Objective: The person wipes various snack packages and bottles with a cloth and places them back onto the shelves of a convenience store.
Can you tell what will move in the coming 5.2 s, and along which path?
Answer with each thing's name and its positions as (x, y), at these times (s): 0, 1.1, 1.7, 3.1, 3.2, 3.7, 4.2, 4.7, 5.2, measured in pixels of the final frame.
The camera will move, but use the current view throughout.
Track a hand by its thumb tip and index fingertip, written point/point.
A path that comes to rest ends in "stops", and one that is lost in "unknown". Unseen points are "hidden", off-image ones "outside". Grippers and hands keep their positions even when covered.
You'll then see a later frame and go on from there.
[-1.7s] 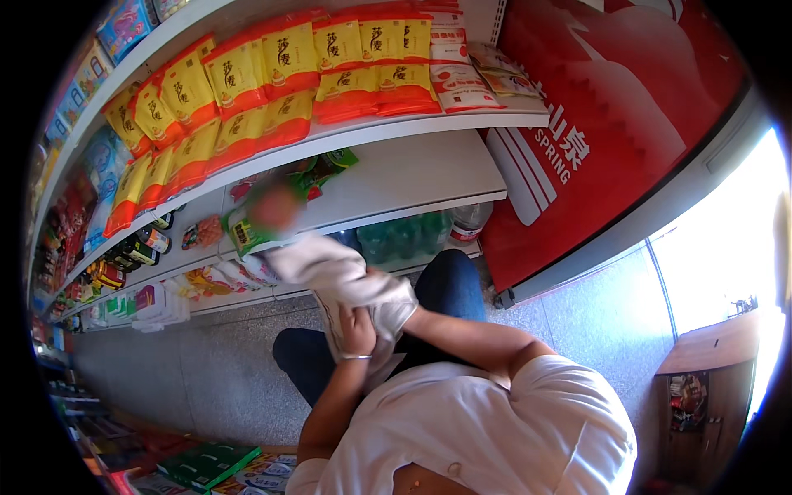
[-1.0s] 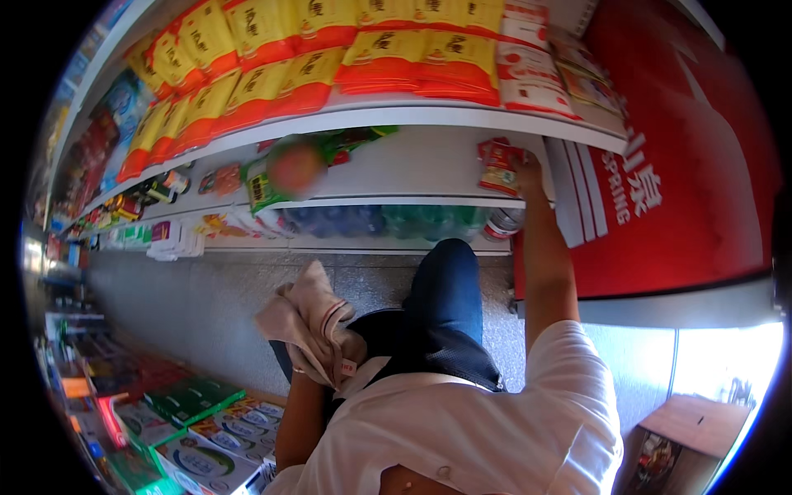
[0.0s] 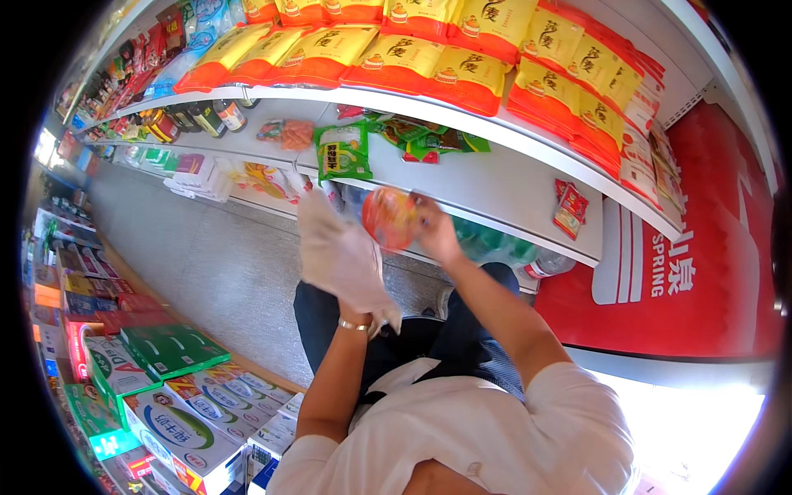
beige cleaning cloth: (343, 260) (404, 329) (371, 331) (436, 274) (454, 288) (430, 337) (486, 330) (440, 316) (487, 291)
round orange snack cup: (391, 218) (453, 299) (410, 291) (551, 191) stops
left hand: (385, 264)/(371, 242) (451, 317)/(453, 283) (384, 296)/(401, 281) (442, 300)/(439, 285) (424, 292)/(422, 285) (423, 213)/(416, 194) (406, 297)/(421, 275) (444, 244)/(447, 251) (434, 120)/(432, 105)
right hand: (411, 223)/(412, 218) (476, 285)/(495, 263) (431, 303)/(415, 284) (456, 252)/(450, 253) (475, 253)/(469, 255) (470, 302)/(448, 280) (502, 316)/(488, 290) (483, 307)/(470, 292) (520, 297)/(506, 285)

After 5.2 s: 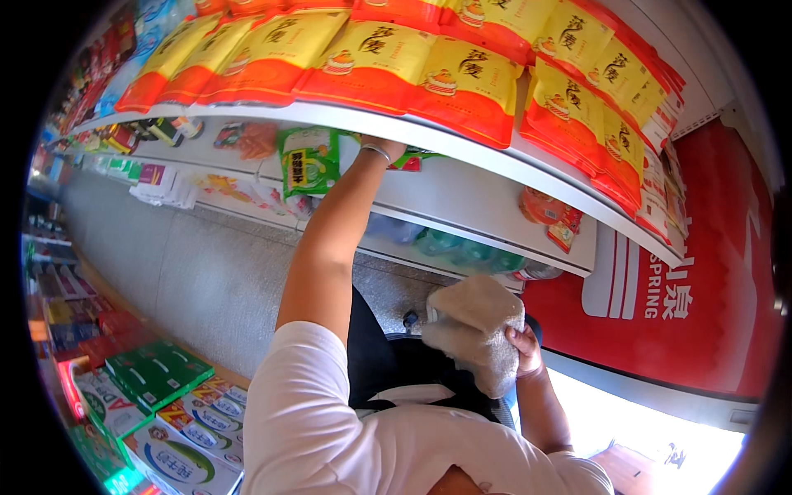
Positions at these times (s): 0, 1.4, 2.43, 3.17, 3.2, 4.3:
beige cleaning cloth: (476, 324) (449, 322) (452, 365) (472, 325) (470, 323) (499, 297)
green-edged orange and brown snack packet: hidden (403, 485) (393, 388) (476, 407) (477, 398) (521, 230)
left hand: (415, 120)/(413, 102) (326, 348)/(365, 298) (359, 288)/(389, 294) (470, 328)/(482, 309) (470, 332)/(480, 311) (465, 213)/(463, 209)
right hand: (512, 332)/(496, 316) (424, 355)/(438, 314) (467, 317)/(456, 291) (450, 360)/(461, 340) (451, 360)/(460, 339) (541, 261)/(539, 255)

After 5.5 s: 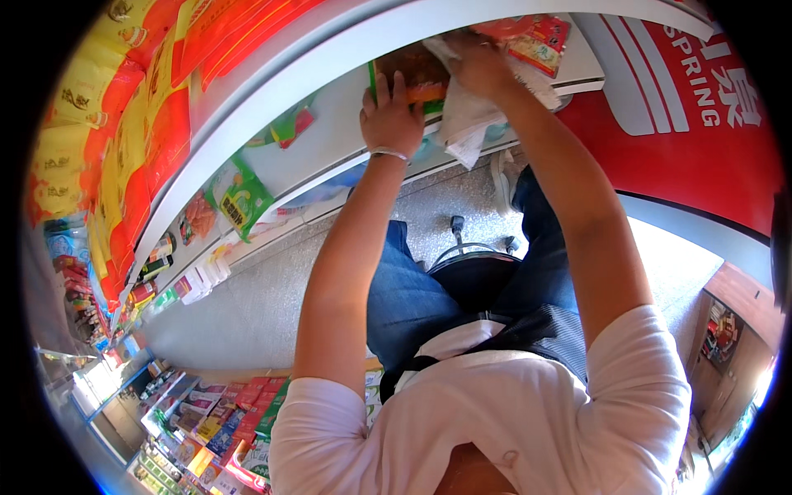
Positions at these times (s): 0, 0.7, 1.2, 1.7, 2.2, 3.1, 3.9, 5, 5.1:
beige cleaning cloth: (476, 109) (509, 102) (502, 203) (523, 233) (503, 340) (495, 297) (497, 287) (438, 290) (456, 283)
green pickled vegetable pouch: hidden hidden hidden hidden (479, 452) (465, 476) (418, 94) (414, 69) (414, 69)
green pickled vegetable pouch: hidden hidden hidden hidden hidden hidden hidden (366, 252) (352, 286)
left hand: (420, 104)/(399, 74) (318, 58)/(309, 47) (310, 90)/(303, 70) (308, 81)/(300, 65) (421, 305)/(424, 299) (418, 370)/(441, 316) (397, 75)/(389, 65) (345, 272)/(340, 245) (357, 297)/(353, 270)
right hand: (453, 60)/(445, 33) (489, 63)/(489, 45) (550, 178)/(536, 154) (591, 222)/(571, 181) (465, 346)/(467, 324) (447, 305)/(446, 262) (515, 261)/(504, 255) (397, 322)/(379, 283) (395, 303)/(376, 265)

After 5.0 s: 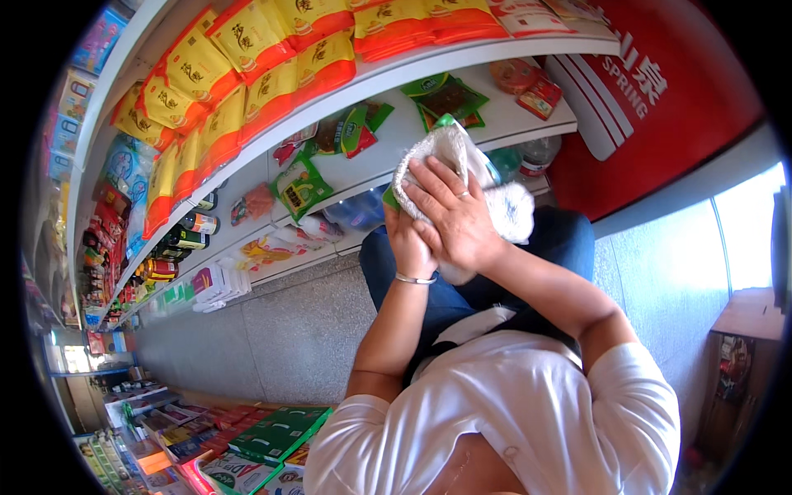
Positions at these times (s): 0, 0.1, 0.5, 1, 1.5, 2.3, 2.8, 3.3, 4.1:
beige cleaning cloth: (460, 186) (471, 189) (479, 253) (520, 275) (465, 198) (538, 233) (539, 230) (449, 191) (403, 269)
green pickled vegetable pouch: (415, 183) (403, 198) (416, 193) (451, 247) (415, 170) hidden hidden hidden hidden
green pickled vegetable pouch: hidden hidden hidden hidden hidden hidden hidden (309, 291) (464, 341)
left hand: (399, 193)/(398, 180) (406, 203)/(406, 188) (422, 256)/(420, 244) (404, 276)/(408, 235) (397, 226)/(404, 204) (418, 66)/(420, 65) (342, 141)/(339, 144) (287, 226)/(284, 218) (437, 288)/(460, 274)
right hand: (432, 216)/(426, 178) (432, 206)/(425, 170) (486, 188)/(459, 197) (482, 239)/(460, 229) (429, 239)/(416, 201) (568, 209)/(558, 211) (567, 204)/(555, 205) (474, 164)/(453, 160) (416, 264)/(415, 242)

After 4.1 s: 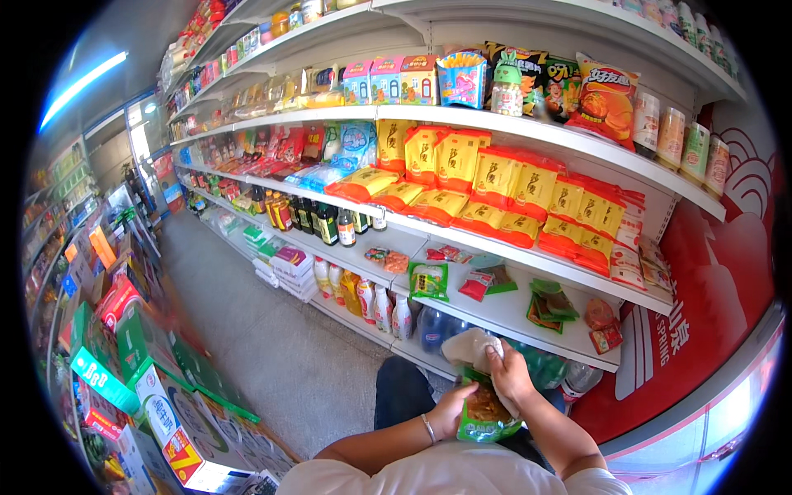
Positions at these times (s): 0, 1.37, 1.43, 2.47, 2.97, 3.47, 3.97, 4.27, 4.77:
beige cleaning cloth: (476, 353) (495, 345) (508, 351) (559, 431) (542, 397) (489, 344) (496, 352) (523, 384) (557, 425)
green pickled vegetable pouch: (485, 406) (496, 316) (484, 324) (556, 304) stops
small red snack packet: (475, 285) (475, 285) (475, 285) (475, 285) (465, 277) (473, 294) (486, 322) (496, 331) (535, 343)
left hand: (478, 384)/(494, 389) (477, 346)/(476, 332) (482, 348)/(482, 338) (523, 278)/(515, 271) (463, 291)/(460, 282) (479, 357)/(485, 353) (470, 323)/(479, 325) (482, 322)/(490, 324) (526, 334)/(529, 337)
right hand: (489, 352)/(492, 346) (479, 367)/(488, 329) (488, 360)/(497, 330) (592, 422)/(582, 418) (569, 383)/(561, 377) (492, 331)/(497, 319) (481, 343)/(482, 330) (549, 348)/(543, 350) (580, 415)/(578, 412)

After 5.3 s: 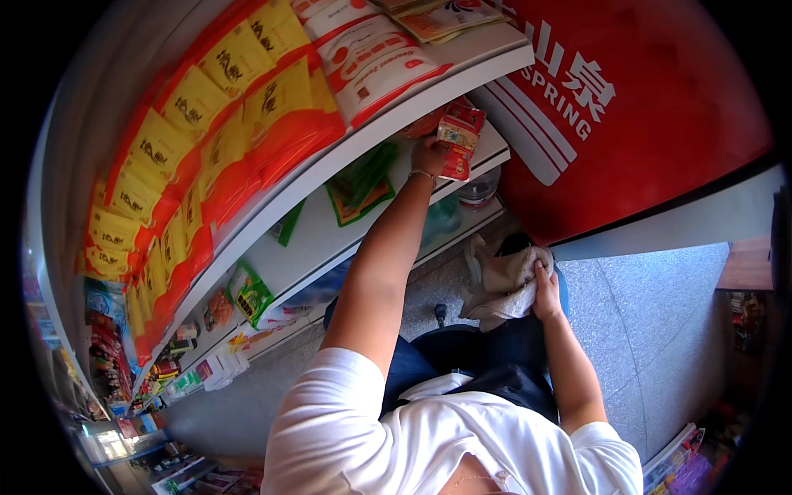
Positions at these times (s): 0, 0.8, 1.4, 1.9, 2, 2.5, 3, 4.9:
beige cleaning cloth: (507, 285) (513, 273) (516, 274) (512, 274) (510, 272) (512, 276) (512, 274) (477, 306)
small red snack packet: (457, 141) (455, 152) (449, 126) (429, 117) (430, 123) (443, 127) (445, 145) (445, 145)
left hand: (443, 145)/(441, 143) (404, 134)/(404, 105) (476, 159)/(473, 133) (406, 121)/(402, 109) (409, 128)/(407, 119) (420, 119)/(412, 119) (449, 92)/(438, 99) (292, 248)/(277, 241)
right hand: (539, 261)/(529, 256) (549, 259)/(535, 252) (552, 260)/(538, 255) (551, 257)/(534, 251) (550, 256)/(533, 250) (552, 257)/(535, 251) (552, 257)/(534, 251) (504, 262)/(488, 262)

